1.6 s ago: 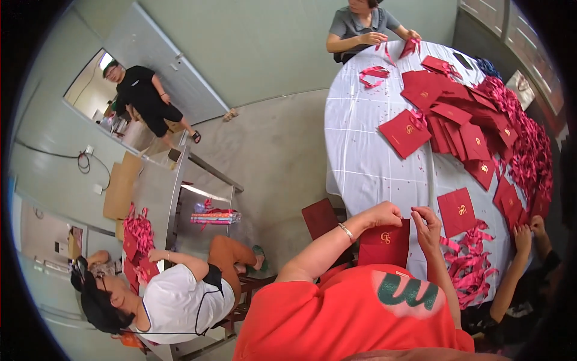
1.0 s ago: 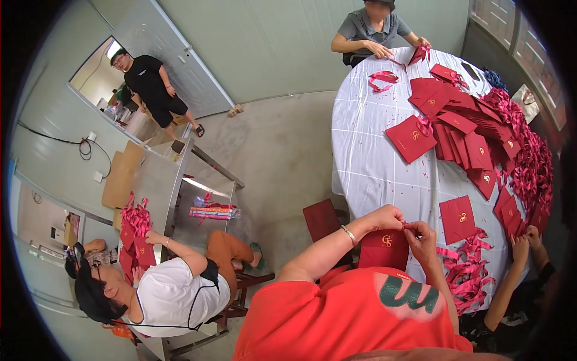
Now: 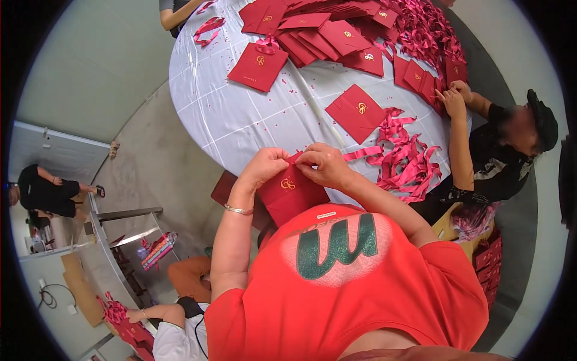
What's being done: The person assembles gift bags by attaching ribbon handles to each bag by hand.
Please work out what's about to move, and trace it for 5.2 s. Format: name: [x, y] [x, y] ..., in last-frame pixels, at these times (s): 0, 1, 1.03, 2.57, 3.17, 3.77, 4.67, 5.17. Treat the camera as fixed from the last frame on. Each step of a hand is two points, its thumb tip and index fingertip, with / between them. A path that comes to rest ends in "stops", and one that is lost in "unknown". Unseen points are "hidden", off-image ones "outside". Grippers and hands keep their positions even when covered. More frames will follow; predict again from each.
small red paper gift bag: [293, 193] [295, 190] [296, 189] [285, 182] [293, 183] [302, 181] [298, 184] [289, 182]
pink satin ribbon: [296, 159] [306, 159] [307, 158] [306, 164] [311, 163] [319, 158] [316, 160] [308, 162]
dark red wooden stool: [230, 192] [230, 192] [230, 192] [230, 192] [250, 206] [248, 191] [220, 199] [223, 200]
left hand: [286, 165]/[293, 163] [296, 161]/[296, 161] [297, 162]/[297, 161] [275, 144]/[275, 137] [235, 200]/[233, 203] [228, 186]/[232, 190] [234, 193]/[203, 197] [214, 199]/[205, 198]
right hand: [301, 166]/[302, 163] [300, 154]/[298, 151] [301, 153]/[298, 150] [298, 145]/[303, 149] [311, 149]/[312, 150] [319, 146]/[319, 146] [318, 149]/[319, 152] [312, 154]/[313, 156]

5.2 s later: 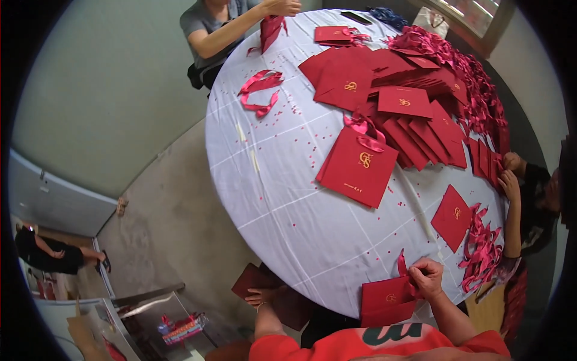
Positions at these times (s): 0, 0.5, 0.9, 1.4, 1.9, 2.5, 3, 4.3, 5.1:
small red paper gift bag: [389, 301] [380, 294] [379, 292] [379, 291] [383, 262] [374, 262] [378, 253] [366, 258] [364, 262]
pink satin ribbon: [408, 278] [402, 277] [401, 278] [402, 279] [409, 252] [404, 251] [410, 249] [392, 243] [393, 249]
dark red wooden stool: [272, 294] [246, 289] [250, 289] [247, 286] [244, 283] hidden hidden hidden hidden
left hand: [259, 292]/[248, 290] [255, 270]/[246, 266] [280, 245]/[273, 239] [294, 249]/[288, 243] [255, 268]/[249, 263] [272, 237]/[270, 232] [193, 196]/[196, 190] [382, 236]/[380, 228] [389, 237]/[382, 226]
right hand: [412, 270]/[413, 272] [406, 270]/[408, 271] [405, 267]/[405, 267] [405, 265]/[405, 265] [417, 231]/[413, 233] [411, 232]/[409, 230] [424, 233]/[420, 231] [389, 232]/[392, 231] [391, 234]/[393, 234]

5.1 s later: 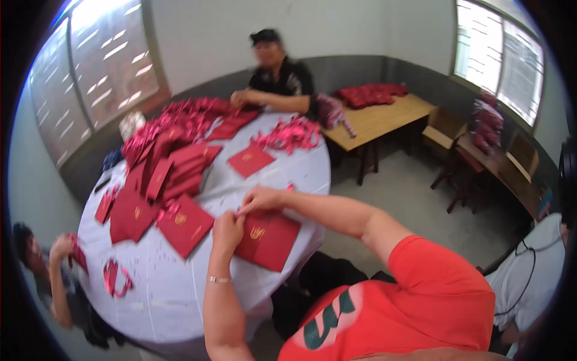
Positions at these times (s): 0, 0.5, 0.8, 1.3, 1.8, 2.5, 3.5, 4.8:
small red paper gift bag: [267, 238] [262, 241] [263, 233] [234, 228] [248, 231] [248, 216] [251, 224] [262, 250]
pink satin ribbon: [256, 213] [251, 215] [257, 206] [256, 204] [255, 198] [254, 190] [257, 198] [255, 222]
left hand: [243, 215]/[236, 221] [240, 217]/[235, 219] [239, 225]/[241, 214] [288, 264]/[277, 228] [266, 294]/[283, 276] [238, 310]/[227, 292] [270, 296]/[261, 284] [237, 236]/[232, 227]
right hand: [240, 213]/[245, 213] [241, 210]/[245, 213] [242, 206]/[246, 208] [237, 195]/[243, 201] [240, 191]/[241, 195] [243, 184]/[242, 187] [248, 189]/[249, 192] [242, 217]/[244, 220]

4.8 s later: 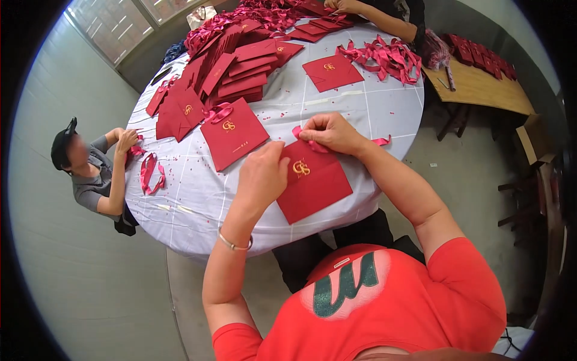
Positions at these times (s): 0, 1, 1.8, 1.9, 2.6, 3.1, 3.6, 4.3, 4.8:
small red paper gift bag: [311, 180] [322, 202] [320, 197] [318, 196] [312, 196] [309, 197] [311, 192] [312, 191] [314, 188]
pink satin ribbon: [316, 145] [336, 172] [337, 165] [339, 162] [326, 149] [293, 140] [292, 141] [298, 155] [298, 146]
left hand: [286, 158]/[284, 145] [310, 179]/[307, 175] [298, 176]/[299, 174] [294, 176]/[298, 173] [281, 178]/[288, 177] [278, 181]/[288, 167] [276, 180]/[284, 170] [285, 180]/[289, 181] [290, 181]/[290, 180]
right hand: [301, 134]/[304, 138] [307, 142]/[312, 143] [364, 164]/[364, 155] [368, 158]/[365, 151] [372, 131]/[360, 114] [303, 169]/[302, 165] [302, 162]/[306, 159] [301, 159]/[305, 158] [309, 151]/[307, 148]

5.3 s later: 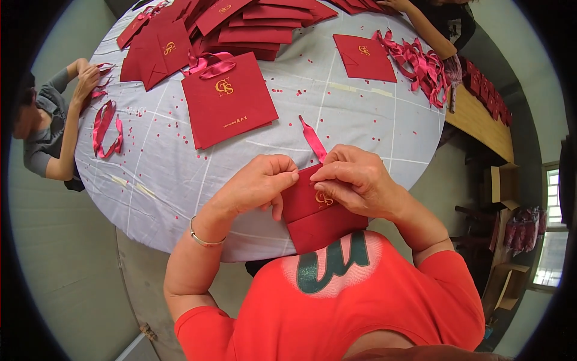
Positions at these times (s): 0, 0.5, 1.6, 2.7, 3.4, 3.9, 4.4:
small red paper gift bag: [323, 213] [321, 218] [325, 227] [332, 209] [340, 212] [335, 207] [338, 208]
pink satin ribbon: [316, 146] [317, 146] [318, 139] [340, 203] [335, 193] [335, 168] [353, 191]
left hand: [299, 177]/[295, 184] [295, 175]/[298, 183] [290, 182]/[295, 186] [296, 198]/[303, 180] [307, 197]/[316, 183] [305, 193]/[308, 185] [308, 195]/[315, 189]
right hand: [320, 187]/[320, 178] [313, 189]/[315, 184] [301, 193]/[304, 182] [305, 178]/[293, 163] [366, 200]/[359, 199] [336, 147]/[335, 157] [303, 180]/[316, 180]

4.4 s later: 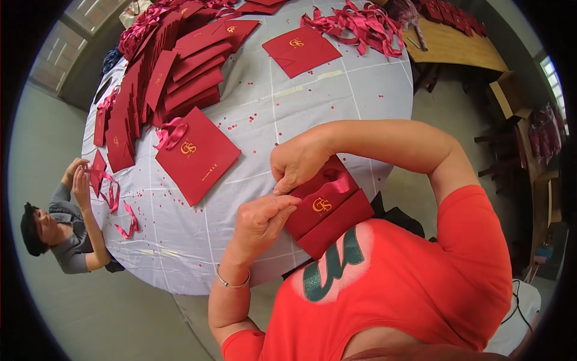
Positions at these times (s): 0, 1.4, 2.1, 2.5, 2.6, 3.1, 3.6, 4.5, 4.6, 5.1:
small red paper gift bag: [325, 208] [291, 224] [291, 226] [291, 225] [290, 226] [290, 227] [288, 226] [292, 224] stops
pink satin ribbon: [334, 187] [290, 200] [294, 198] [295, 196] [293, 196] [293, 197] [289, 199] [286, 200] [286, 198] [284, 189]
left hand: [292, 208]/[295, 201] [259, 195]/[262, 186] [264, 192]/[266, 184] [263, 191]/[266, 183] [263, 191]/[265, 183] [263, 194]/[265, 184] [260, 201]/[259, 190] [276, 215]/[281, 197] [279, 216]/[284, 199] [284, 217]/[282, 208]
right hand: [283, 197]/[298, 190] [293, 140]/[302, 134] [292, 144]/[293, 139] [288, 144]/[284, 142] [285, 144]/[281, 142] [263, 149]/[266, 145] [270, 145]/[275, 144] [271, 140]/[271, 137] [271, 132]/[271, 129] [271, 123]/[270, 116]

